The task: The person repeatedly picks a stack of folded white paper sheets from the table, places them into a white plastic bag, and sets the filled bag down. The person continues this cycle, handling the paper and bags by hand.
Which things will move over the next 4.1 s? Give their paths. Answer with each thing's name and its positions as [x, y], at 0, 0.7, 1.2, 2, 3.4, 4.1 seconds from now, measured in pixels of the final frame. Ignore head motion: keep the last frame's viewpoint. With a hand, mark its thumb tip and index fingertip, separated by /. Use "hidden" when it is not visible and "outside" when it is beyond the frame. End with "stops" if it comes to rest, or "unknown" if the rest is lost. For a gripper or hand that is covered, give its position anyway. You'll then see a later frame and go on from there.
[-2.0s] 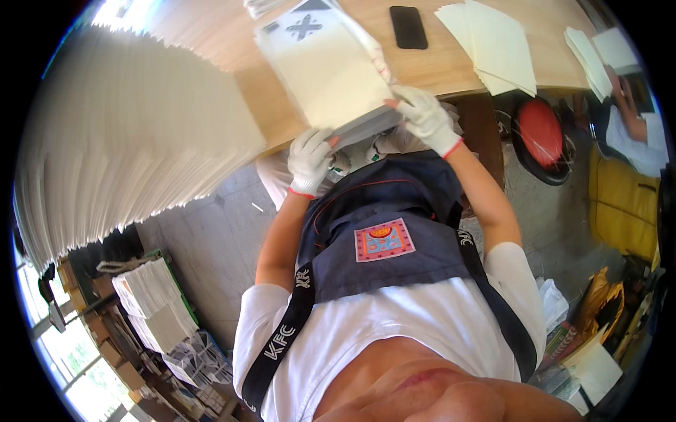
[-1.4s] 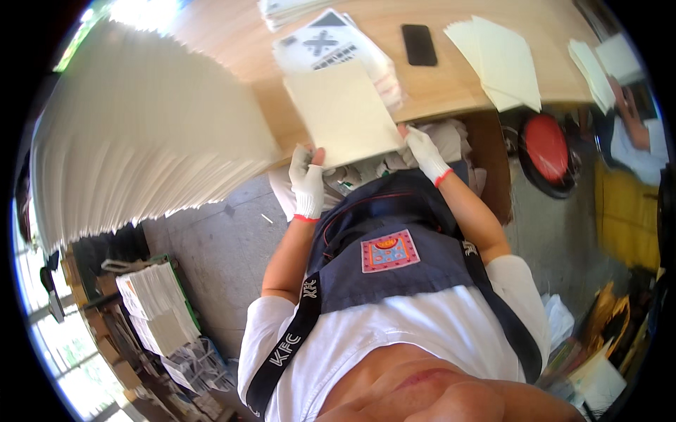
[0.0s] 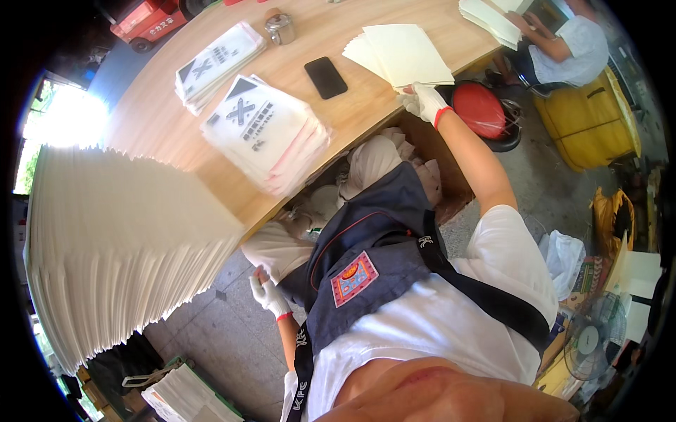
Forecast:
folded white paper sheets: [409, 55] [410, 58] [394, 82] [324, 152] [277, 146] [276, 151]
printed translucent plastic bag: [264, 127] [255, 127] [249, 129] [242, 131] [271, 157] [270, 163]
left hand: [259, 276]/[259, 271] [278, 162]/[271, 155] [263, 163]/[260, 153] [258, 169]/[260, 155] [295, 208]/[302, 207] [290, 215]/[297, 214]
right hand: [408, 85]/[401, 90] [412, 90]/[409, 95] [432, 103]/[425, 96] [373, 157]/[366, 150] [308, 206]/[306, 198] [303, 211]/[299, 204]

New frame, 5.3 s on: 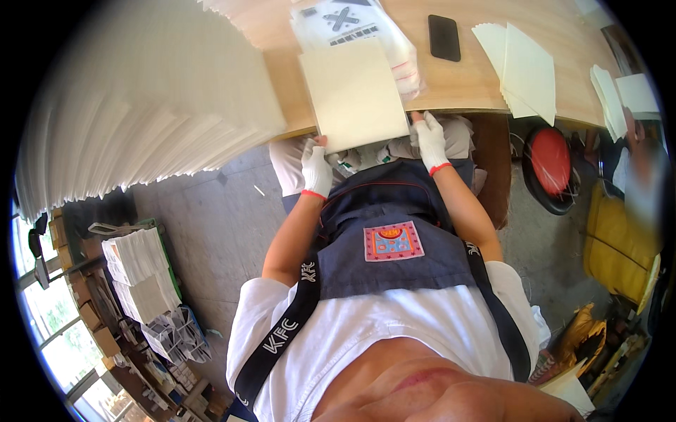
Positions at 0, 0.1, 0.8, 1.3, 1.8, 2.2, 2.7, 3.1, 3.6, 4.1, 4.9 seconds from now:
folded white paper sheets: [530, 72] [530, 72] [530, 72] [530, 72] [532, 71] [509, 51] [410, 105] [408, 106] [399, 113] [365, 70] [360, 83]
printed translucent plastic bag: [349, 30] [349, 30] [349, 30] [349, 30] [349, 30] [356, 43] [355, 40] [350, 38] [364, 65] [365, 74] [362, 89]

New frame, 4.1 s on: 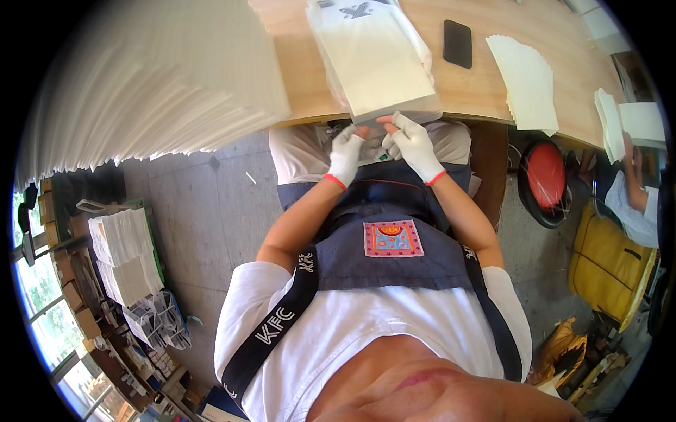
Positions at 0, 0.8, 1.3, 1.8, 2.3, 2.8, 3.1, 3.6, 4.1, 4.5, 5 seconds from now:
folded white paper sheets: [378, 65] [373, 77] [364, 87] [352, 23] hidden hidden hidden hidden hidden hidden hidden
printed translucent plastic bag: [379, 70] [374, 84] [363, 87] [354, 22] hidden hidden hidden hidden hidden hidden hidden
folded white paper sheets: [529, 85] [529, 85] [529, 85] [529, 85] [529, 85] [529, 85] [537, 94] [539, 88] [425, 120] [428, 107] [419, 121]
left hand: [364, 131]/[369, 130] [334, 140]/[338, 130] [330, 126]/[325, 128] [292, 129]/[268, 118] unknown
right hand: [390, 125]/[383, 123] [483, 171]/[487, 164] [416, 115]/[415, 126] [418, 80]/[403, 83] unknown

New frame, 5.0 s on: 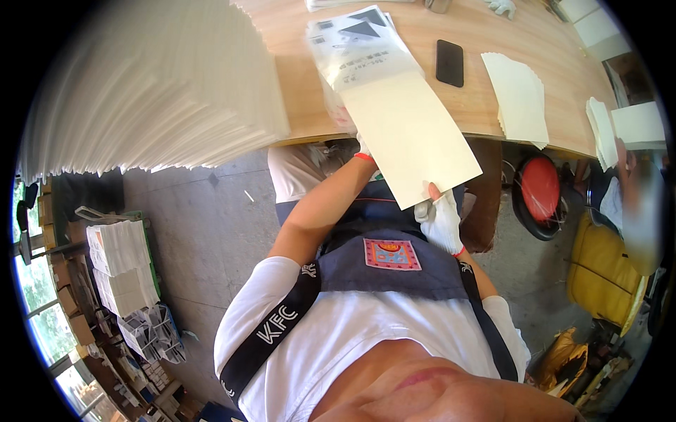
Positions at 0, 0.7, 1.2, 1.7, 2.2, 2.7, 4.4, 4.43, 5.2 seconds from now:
folded white paper sheets: [411, 139] [391, 149] [383, 91] [377, 92] [373, 97] [371, 101] hidden hidden hidden
printed translucent plastic bag: [365, 63] [362, 84] [379, 91] [378, 95] [374, 103] [370, 101] hidden hidden hidden
folded white paper sheets: [520, 100] [520, 100] [520, 100] [520, 100] [520, 100] [520, 100] [520, 100] [520, 100] [514, 114]
printed translucent plastic bag: hidden hidden hidden hidden hidden [388, 57] [388, 57] [388, 57] [370, 63]
left hand: [393, 121]/[388, 104] [385, 155]/[382, 141] [384, 157]/[388, 155] [349, 152]/[353, 152] [336, 161]/[336, 158] [341, 151]/[334, 153] [269, 193]/[272, 192] [285, 189]/[287, 187] [347, 90]/[351, 77]
right hand: [434, 184]/[429, 176] [406, 198]/[402, 189] [394, 138]/[390, 130] [366, 155]/[368, 149] [485, 168]/[486, 168] [415, 142]/[417, 140] [507, 133]/[498, 135] [516, 139]/[505, 142] [524, 155]/[526, 148]

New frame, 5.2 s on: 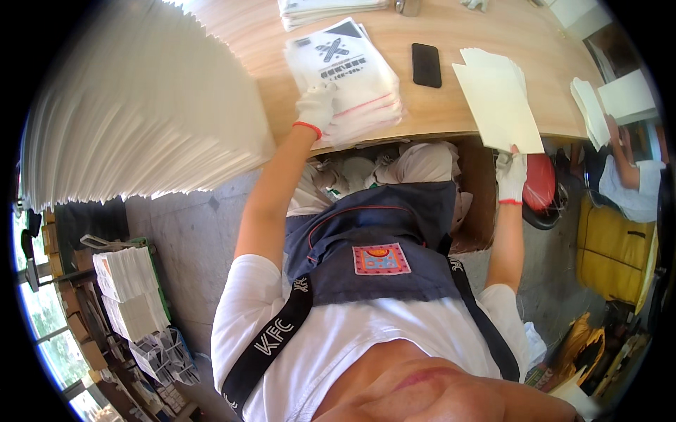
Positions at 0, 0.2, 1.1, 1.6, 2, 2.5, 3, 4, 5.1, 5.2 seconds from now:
folded white paper sheets: [497, 108] [425, 137] [390, 142] [363, 102] [355, 101] [354, 101] [357, 108] [332, 99] hidden hidden
printed translucent plastic bag: [342, 77] [340, 74] [334, 79] [355, 103] [342, 109] [343, 109] [347, 113] [277, 121] hidden hidden
left hand: [331, 105]/[334, 92] [320, 105]/[324, 98] [352, 118]/[350, 107] [374, 166]/[376, 160] [338, 165]/[344, 166] [336, 166]/[342, 169] [324, 171]/[324, 163] [306, 159]/[295, 150] [226, 229]/[222, 220] [265, 220]/[264, 210]
right hand: [513, 147]/[515, 140] [482, 162]/[472, 147] [434, 176]/[426, 170] [397, 147]/[386, 143] [351, 167]/[353, 160] [348, 168]/[353, 162] [478, 210]/[485, 206] [389, 143]/[384, 144] [470, 123]/[469, 122] [492, 133]/[487, 136]

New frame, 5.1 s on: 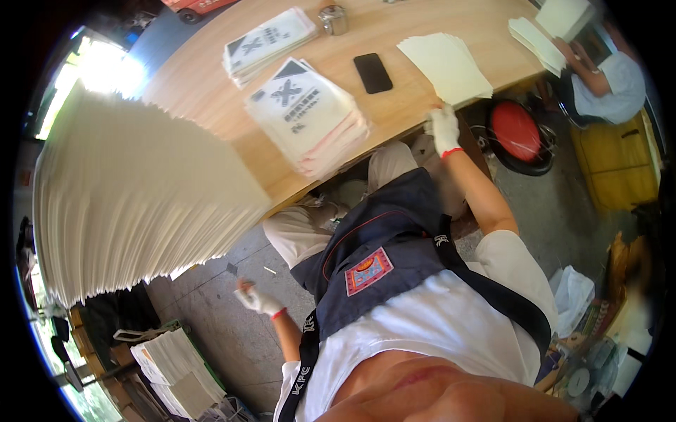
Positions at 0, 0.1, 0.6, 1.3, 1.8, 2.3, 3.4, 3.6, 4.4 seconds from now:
folded white paper sheets: [452, 68] [452, 68] [447, 91] [373, 144] [362, 146] [352, 153] [325, 136] [320, 139] [303, 136]
printed translucent plastic bag: [305, 114] [305, 114] [305, 114] [300, 108] [292, 110] [318, 134] [320, 144] [317, 147] [282, 154]
left hand: [248, 286]/[243, 279] [282, 266]/[278, 257] [318, 156]/[314, 146] [290, 140]/[292, 135] [306, 150]/[298, 133] [353, 177]/[361, 168] [321, 204]/[319, 201] [327, 196]/[326, 194] [299, 191]/[289, 191]
right hand: [433, 109]/[431, 109] [456, 109]/[453, 114] [456, 115]/[449, 121] [417, 149]/[408, 142] [401, 168]/[387, 171] [389, 182]/[384, 175] [456, 156]/[459, 155] [414, 156]/[409, 143] [365, 151]/[358, 153]

